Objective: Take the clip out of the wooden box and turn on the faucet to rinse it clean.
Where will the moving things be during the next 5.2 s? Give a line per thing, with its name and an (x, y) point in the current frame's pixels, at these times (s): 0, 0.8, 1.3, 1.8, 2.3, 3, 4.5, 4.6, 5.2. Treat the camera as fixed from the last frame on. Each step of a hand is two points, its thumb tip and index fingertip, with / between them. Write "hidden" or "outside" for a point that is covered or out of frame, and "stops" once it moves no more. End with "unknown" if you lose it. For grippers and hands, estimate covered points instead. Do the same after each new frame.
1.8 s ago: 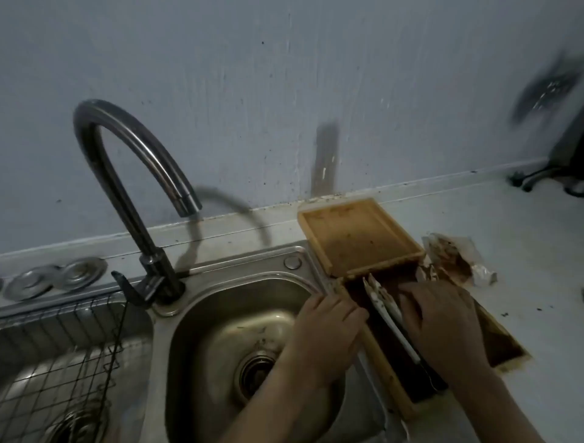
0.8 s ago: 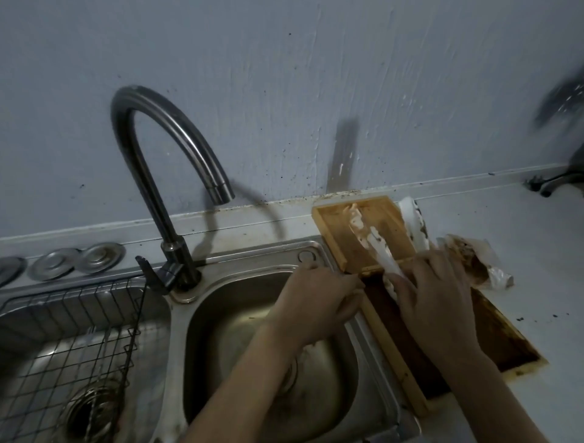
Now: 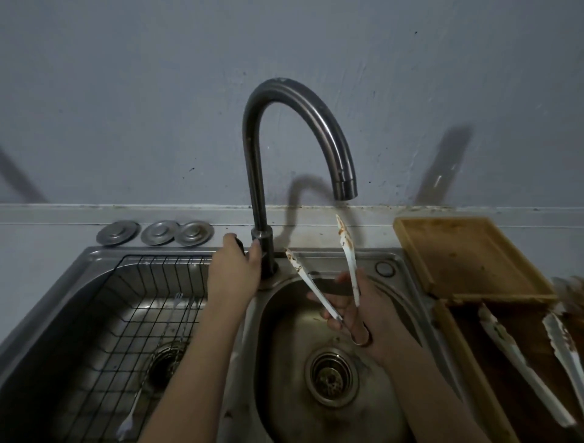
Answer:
white tongs with metal hinge: (339, 290) (343, 284) (348, 267) (322, 271) (311, 281) (317, 267) (340, 317) (339, 316) (351, 323)
metal faucet lever handle: (240, 248) (242, 258) (239, 260) stops
left hand: (255, 239)/(239, 242) (230, 245)/(233, 257) (240, 257)/(223, 248) (332, 282)/(336, 282) (326, 299)/(329, 290) (319, 282)/(322, 266) (329, 303)/(334, 324) (309, 295)/(334, 321) (321, 293)/(335, 320)
right hand: (346, 269)/(333, 284) (353, 272)/(334, 293) (356, 270)/(341, 286) (335, 266)/(325, 281) (320, 268)/(318, 286) (332, 261)/(313, 279) (344, 330)/(351, 322) (348, 332)/(355, 319) (363, 335)/(370, 338)

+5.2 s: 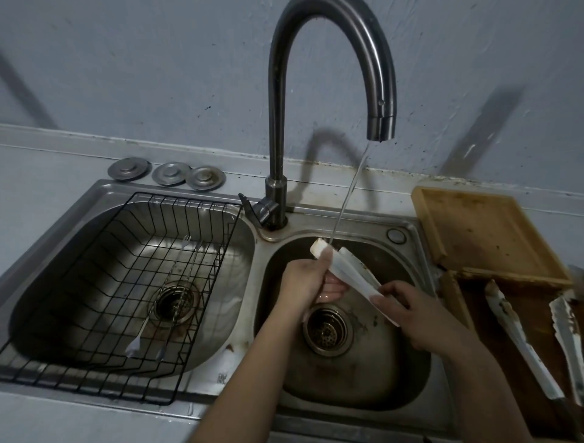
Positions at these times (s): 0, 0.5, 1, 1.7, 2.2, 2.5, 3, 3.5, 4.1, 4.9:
white tongs with metal hinge: (358, 279) (365, 289) (363, 288) (380, 267) (380, 264) (379, 264) (371, 285) (375, 271) (380, 268) (362, 249)
left hand: (331, 248)/(340, 276) (327, 253)/(339, 287) (307, 245)/(328, 275) (346, 260)/(340, 231) (328, 245)/(342, 247) (355, 260)/(345, 237) (336, 265)/(334, 263) (315, 235)/(329, 236) (336, 241)/(330, 226) (327, 256)/(317, 246)
right hand: (368, 292)/(374, 296) (380, 311)/(382, 301) (370, 316)/(376, 292) (386, 288)/(401, 243) (388, 284)/(402, 240) (381, 272)/(400, 231) (373, 294)/(388, 252) (394, 285)/(405, 230) (395, 283)/(404, 230) (371, 264)/(358, 263)

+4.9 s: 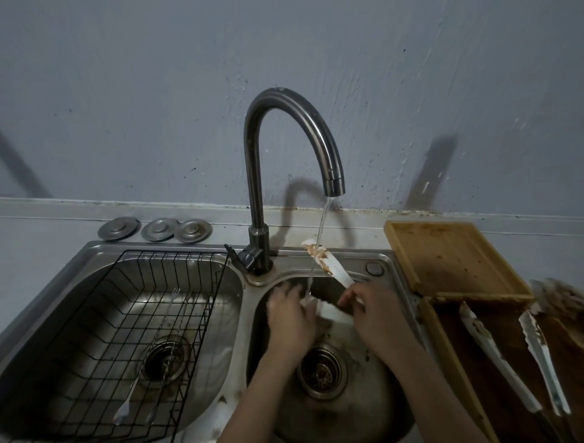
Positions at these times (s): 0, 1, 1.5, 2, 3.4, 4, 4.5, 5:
white tongs with metal hinge: (341, 285) (304, 275) (319, 278) (340, 312) (355, 314) (365, 307) (344, 298) (338, 299)
left hand: (311, 295)/(302, 286) (306, 279)/(315, 281) (324, 286)/(335, 296) (311, 285)/(344, 325) (299, 281)/(314, 304) (316, 283)/(311, 281) (288, 277)/(286, 268) (328, 303)/(304, 279)
right hand: (350, 298)/(339, 299) (310, 279)/(317, 295) (335, 275)/(330, 298) (348, 304)/(352, 322) (354, 339)/(372, 312) (368, 341)/(384, 312) (334, 319)/(361, 305) (329, 315)/(351, 303)

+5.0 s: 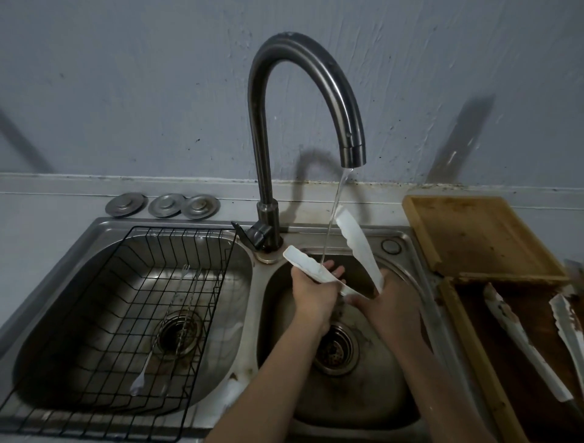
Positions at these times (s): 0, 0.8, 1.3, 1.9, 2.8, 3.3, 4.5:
white tongs with metal hinge: (351, 279) (384, 283) (384, 285) (326, 277) (324, 259) (318, 255) (332, 279)
left hand: (341, 283)/(315, 258) (321, 264)/(334, 262) (326, 259)/(333, 271) (316, 233)/(308, 219) (309, 276)/(319, 266) (269, 228)/(261, 220) (251, 232)/(244, 228)
right hand: (341, 296)/(365, 283) (389, 304)/(407, 277) (379, 309)/(400, 282) (329, 314)/(343, 304) (318, 199)/(319, 229) (350, 249)/(338, 248) (339, 255)/(322, 293)

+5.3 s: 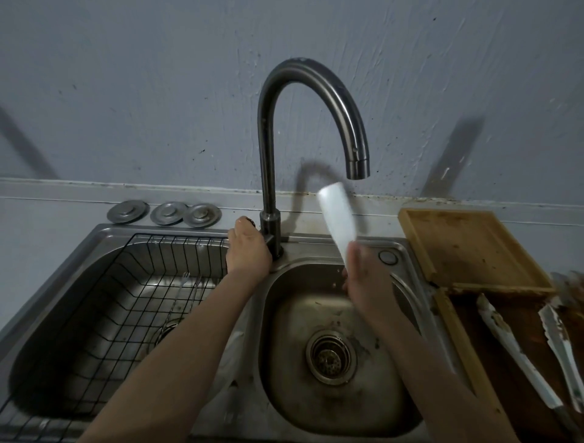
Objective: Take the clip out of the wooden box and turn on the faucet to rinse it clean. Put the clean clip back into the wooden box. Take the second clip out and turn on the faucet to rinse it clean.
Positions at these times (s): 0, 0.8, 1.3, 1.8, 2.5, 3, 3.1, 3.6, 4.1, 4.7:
white tongs with metal hinge: (347, 239) (344, 293) (450, 233) (448, 241) (457, 250) stops
white tongs with metal hinge: (543, 362) (543, 362) (543, 362) (543, 362) (543, 362) (530, 352) (534, 341) (415, 297) (353, 294) (346, 268)
metal faucet lever handle: (252, 228) (252, 231) (252, 241) (252, 241) (252, 241) (252, 241) (252, 241) (252, 241) (249, 232) (250, 238)
left hand: (255, 240)/(254, 230) (263, 254)/(255, 231) (415, 275)/(422, 267) (425, 277)/(435, 259) (436, 308)/(455, 298) (443, 347)/(472, 330) (438, 340)/(471, 325) (343, 268)/(357, 248) (260, 227)/(254, 220) (244, 227)/(248, 240)
right hand: (350, 241)/(336, 262) (334, 295)/(358, 295) (439, 244)/(460, 237) (445, 247)/(469, 243) (544, 275)/(550, 266) (514, 359)/(547, 355) (521, 354)/(549, 350) (424, 283)/(412, 268) (357, 282)/(344, 274) (341, 265)/(338, 255)

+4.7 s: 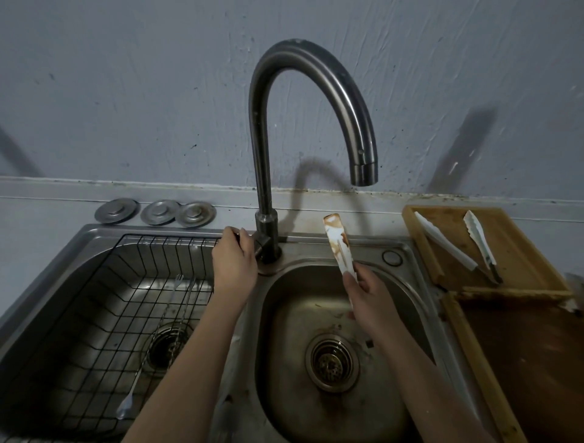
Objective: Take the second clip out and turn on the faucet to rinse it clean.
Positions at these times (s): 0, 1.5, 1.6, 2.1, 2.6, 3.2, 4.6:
white tongs with metal hinge: (349, 272) (321, 273) (317, 268) (320, 265) (332, 275) (333, 299) (347, 302)
left hand: (238, 229)/(243, 242) (321, 284)/(328, 266) (320, 283)/(327, 266) (321, 274)/(329, 264) (344, 290)/(350, 289) (307, 286)/(333, 299) (350, 304)/(347, 312)
right hand: (343, 270)/(340, 258) (319, 292)/(309, 259) (316, 284)/(309, 258) (319, 283)/(315, 255) (341, 271)/(333, 291) (343, 289)/(342, 297) (353, 302)/(360, 287)

